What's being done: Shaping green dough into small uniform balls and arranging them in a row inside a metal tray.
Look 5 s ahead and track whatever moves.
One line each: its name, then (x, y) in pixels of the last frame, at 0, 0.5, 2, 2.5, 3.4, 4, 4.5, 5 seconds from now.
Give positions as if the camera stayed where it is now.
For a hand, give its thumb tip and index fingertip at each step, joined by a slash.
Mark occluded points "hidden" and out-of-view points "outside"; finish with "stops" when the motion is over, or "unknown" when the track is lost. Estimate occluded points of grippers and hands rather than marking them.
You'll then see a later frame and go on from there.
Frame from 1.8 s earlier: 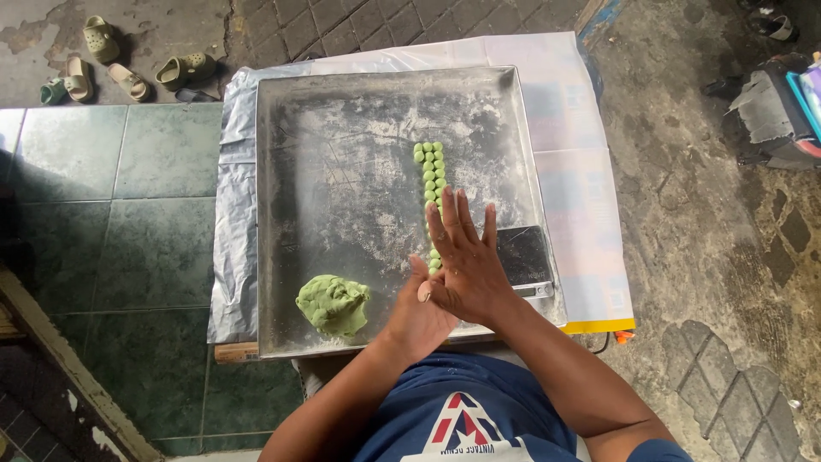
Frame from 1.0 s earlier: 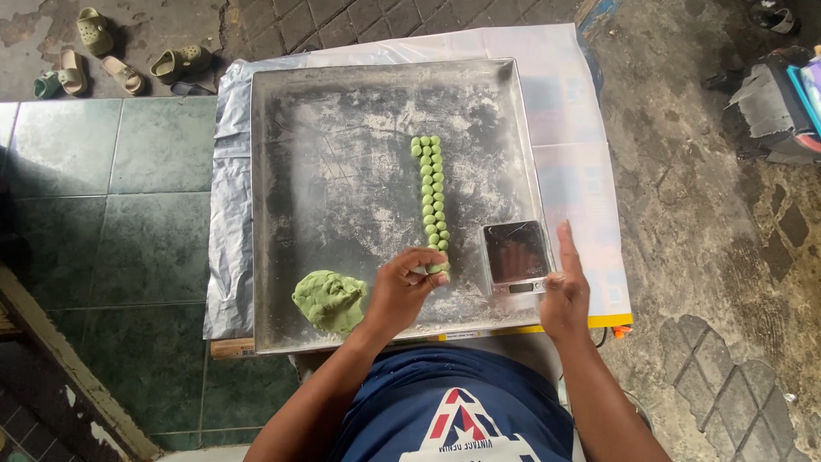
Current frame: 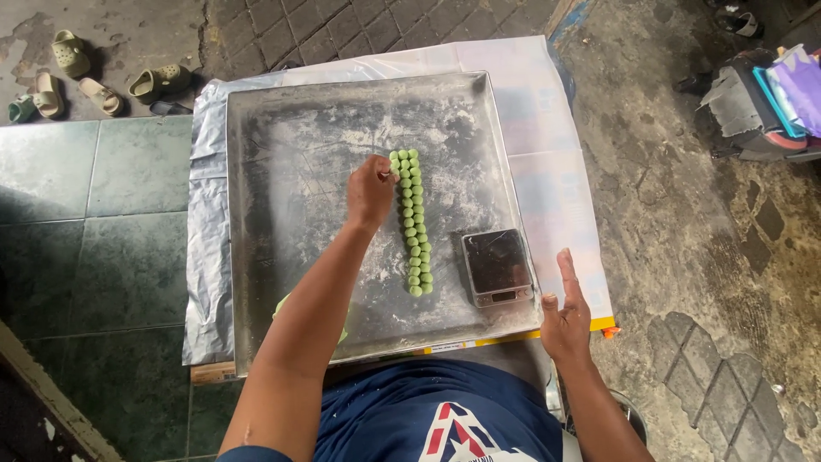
small green dough ball: hidden hidden hidden (347, 308) (435, 297) (419, 298) stops
left hand: (397, 177)/(389, 167) (393, 188)/(386, 174) (341, 309)/(329, 298) (341, 313)/(334, 299) (344, 309)/(306, 269) (421, 306)/(418, 292) (416, 305)/(417, 284) (413, 294)/(415, 293)
right hand: (549, 291)/(559, 254) (536, 302)/(547, 262) (328, 310)/(334, 289) (350, 315)/(351, 306) (437, 291)/(437, 280) (429, 294)/(426, 290) (422, 298)/(427, 281) (415, 311)/(421, 287)

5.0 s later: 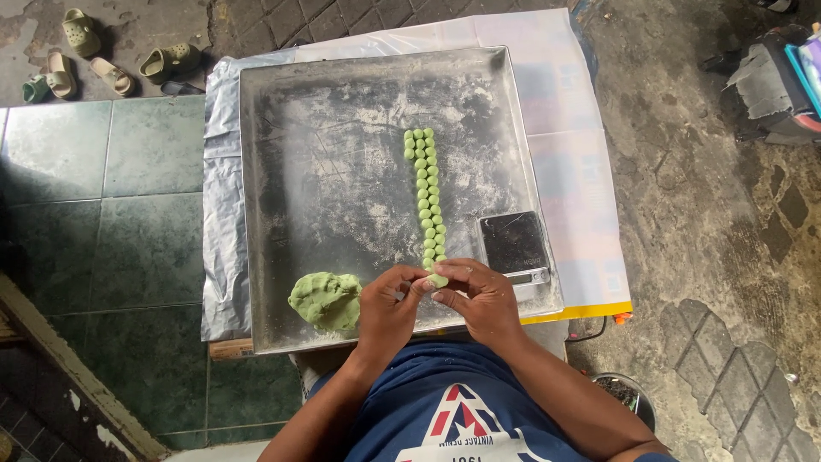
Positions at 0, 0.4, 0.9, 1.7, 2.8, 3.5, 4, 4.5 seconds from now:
small green dough ball: (437, 280) (442, 277) (442, 283) (518, 241) (511, 248) (511, 255) (453, 287) hidden
left hand: (428, 274)/(430, 274) (432, 279)/(428, 268) (434, 280)/(437, 280) (346, 290)/(343, 288) (341, 289)/(329, 283) (334, 277)/(326, 268) (422, 252)/(458, 245) (384, 233)/(456, 220)
right hand: (430, 292)/(436, 268) (436, 284)/(441, 269) (433, 290)/(435, 275) (517, 241)/(524, 237) (509, 253)/(514, 246) (507, 258)/(510, 251) (443, 297)/(448, 279) (397, 318)/(391, 254)

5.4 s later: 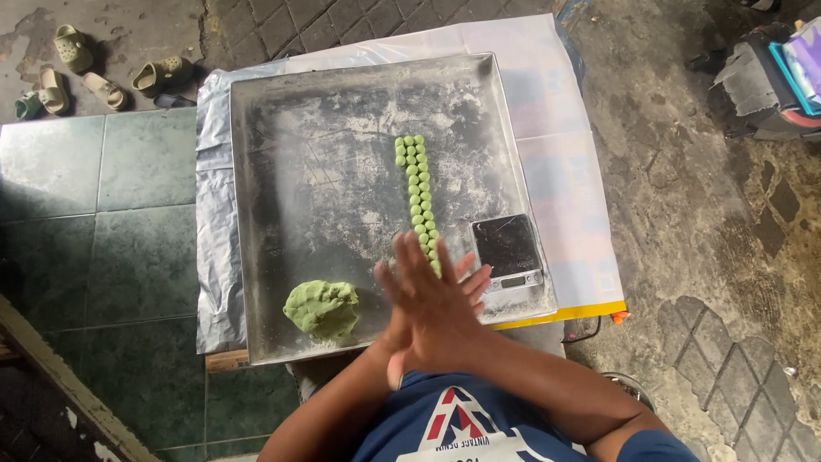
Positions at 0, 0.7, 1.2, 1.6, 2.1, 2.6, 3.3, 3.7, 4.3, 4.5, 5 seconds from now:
left hand: (393, 355)/(402, 251) (377, 262)/(438, 251) (389, 284)/(442, 241) (367, 354)/(367, 268) (376, 255)/(454, 250) (390, 258)/(462, 244) (391, 267)/(449, 252) (386, 248)/(464, 242) (370, 253)/(452, 238) (402, 265)/(462, 244) (379, 255)/(460, 244)
right hand: (396, 384)/(383, 276) (401, 375)/(382, 273) (411, 363)/(394, 261) (412, 362)/(394, 259) (414, 348)/(403, 252) (410, 361)/(397, 251) (398, 416)/(367, 315) (397, 417)/(372, 305) (405, 400)/(375, 307) (404, 361)/(398, 251) (404, 375)/(392, 260)

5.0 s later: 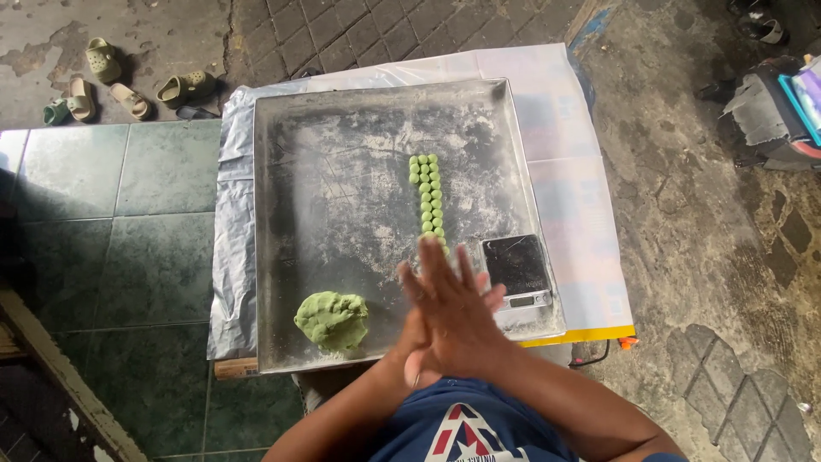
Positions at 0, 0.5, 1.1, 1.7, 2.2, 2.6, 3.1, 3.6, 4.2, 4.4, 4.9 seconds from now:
left hand: (391, 265)/(470, 258) (399, 381)/(394, 274) (394, 273)/(471, 266) (392, 266)/(472, 258) (386, 260)/(465, 256) (406, 271)/(477, 259) (409, 281)/(481, 262) (406, 274)/(480, 260) (397, 276)/(476, 255) (403, 276)/(462, 255) (391, 266)/(464, 250)
right hand: (411, 383)/(405, 270) (408, 394)/(392, 292) (397, 434)/(367, 334) (404, 411)/(379, 317) (409, 411)/(382, 316) (398, 435)/(373, 326) (402, 439)/(378, 328) (407, 434)/(383, 313) (408, 430)/(376, 322) (416, 361)/(410, 261) (417, 370)/(405, 265)

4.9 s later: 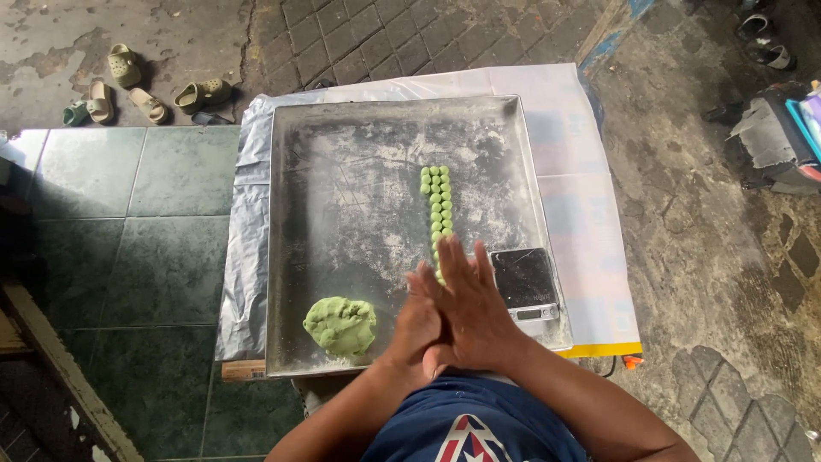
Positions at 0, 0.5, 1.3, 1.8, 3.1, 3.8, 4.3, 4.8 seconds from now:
left hand: (404, 275)/(475, 262) (404, 273)/(476, 263) (387, 290)/(452, 249) (397, 331)/(430, 244) (426, 318)/(463, 261) (414, 275)/(482, 260) (436, 292)/(432, 268) (408, 271)/(478, 253)
right hand: (427, 379)/(419, 273) (428, 373)/(422, 274) (421, 439)/(397, 329) (419, 438)/(397, 321) (432, 378)/(423, 265) (420, 438)/(396, 323) (434, 362)/(430, 259) (421, 428)/(394, 319)

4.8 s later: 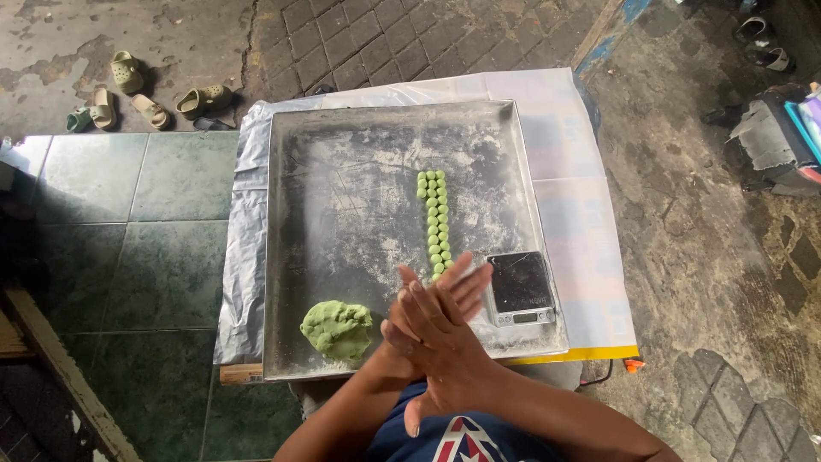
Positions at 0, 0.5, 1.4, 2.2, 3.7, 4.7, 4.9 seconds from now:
small green dough ball: hidden hidden hidden hidden (428, 307) (424, 203) (421, 204)
left hand: (403, 275)/(473, 257) (402, 272)/(476, 260) (415, 281)/(474, 263) (413, 286)/(471, 264) (380, 266)/(449, 252) (344, 296)/(365, 274) (354, 304)/(348, 278)
right hand: (414, 431)/(388, 323) (416, 427)/(391, 321) (414, 430)/(399, 311) (428, 377)/(424, 273) (427, 318)/(422, 296) (420, 209)/(423, 201) (417, 210)/(423, 201)

